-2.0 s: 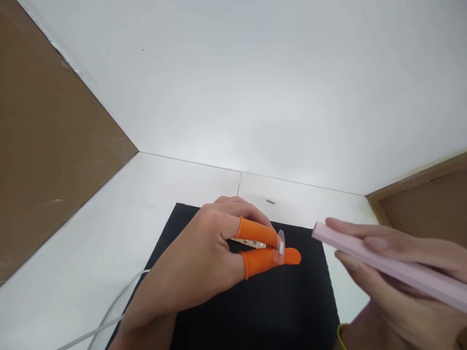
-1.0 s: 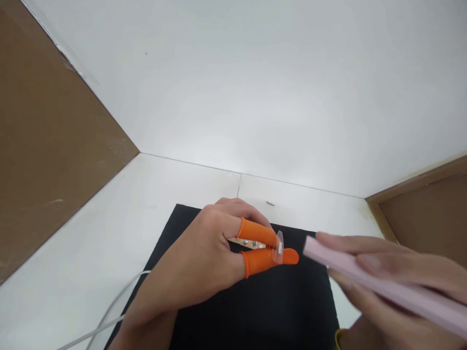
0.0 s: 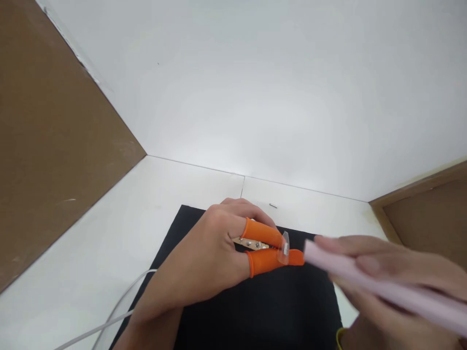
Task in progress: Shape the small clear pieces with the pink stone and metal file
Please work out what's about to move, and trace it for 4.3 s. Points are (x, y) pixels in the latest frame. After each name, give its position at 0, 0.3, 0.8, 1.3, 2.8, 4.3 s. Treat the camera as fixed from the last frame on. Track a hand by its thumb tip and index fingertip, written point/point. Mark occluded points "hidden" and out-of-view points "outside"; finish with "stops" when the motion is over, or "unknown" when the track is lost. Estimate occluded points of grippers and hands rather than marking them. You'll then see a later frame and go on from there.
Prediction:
long pink stick tool: (390, 287) outside hidden hidden hidden hidden
small clear nail tip on peg: (285, 248) (311, 281) outside hidden outside outside
left hand: (285, 257)/(289, 264) (313, 295)/(314, 310) outside unknown

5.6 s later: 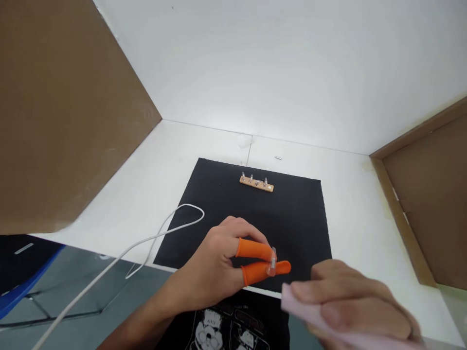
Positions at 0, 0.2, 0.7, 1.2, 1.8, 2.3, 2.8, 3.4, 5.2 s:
long pink stick tool: (347, 330) (378, 314) (381, 313) (363, 348) (359, 345) outside (370, 327) (386, 304) (382, 308)
small clear nail tip on peg: (273, 262) (275, 267) (272, 268) (277, 272) (280, 272) (280, 272) (280, 270) (280, 271) (285, 262)
left hand: (274, 267)/(273, 272) (277, 273)/(275, 276) (272, 272)/(272, 273) (278, 278)/(279, 281) (280, 279)/(280, 285) (280, 279)/(279, 284) (282, 277)/(281, 282) (281, 277)/(282, 279) (288, 270)/(286, 271)
right hand: (322, 315)/(324, 315) (316, 299)/(336, 305) (320, 291)/(338, 294) (330, 337)/(335, 335) (327, 325)/(334, 328) (346, 332)/(340, 335) unknown

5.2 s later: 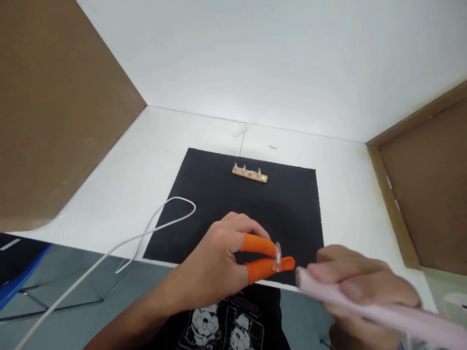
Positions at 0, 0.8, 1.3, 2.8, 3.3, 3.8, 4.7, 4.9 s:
long pink stick tool: (379, 310) (352, 342) (358, 332) hidden (358, 325) (374, 315) (384, 294) (386, 290)
right hand: (331, 299)/(342, 295) (306, 324)/(310, 319) (316, 312)/(323, 311) unknown

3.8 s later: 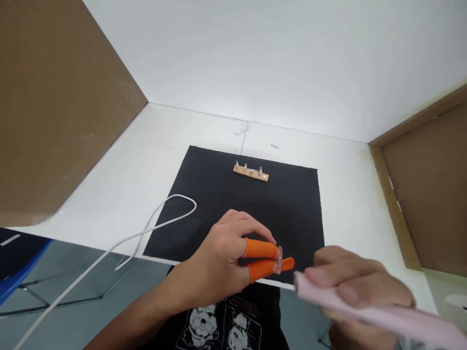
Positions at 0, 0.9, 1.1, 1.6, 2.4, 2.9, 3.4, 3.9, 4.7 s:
long pink stick tool: (379, 314) (390, 293) (392, 289) (389, 299) (359, 318) (377, 305) (374, 297) (374, 291) (360, 323)

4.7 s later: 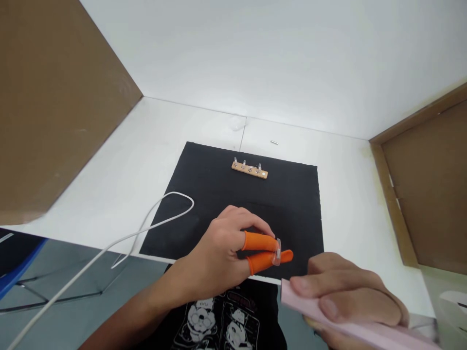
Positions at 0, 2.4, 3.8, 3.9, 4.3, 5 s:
long pink stick tool: (358, 328) (341, 341) (341, 338) (348, 332) (329, 339) (363, 292)
small clear nail tip on peg: (277, 252) (275, 257) (275, 257) (275, 258) (272, 257) (264, 260)
left hand: (275, 254)/(276, 256) (275, 259)/(274, 261) (275, 259)/(273, 260) (275, 259)/(273, 260) (272, 258)/(272, 260) (265, 259)/(264, 262)
right hand: (317, 302)/(326, 305) (323, 323)/(319, 320) (313, 311)/(317, 315) (308, 313)/(315, 315) (293, 320)/(300, 320) (304, 282)/(321, 285)

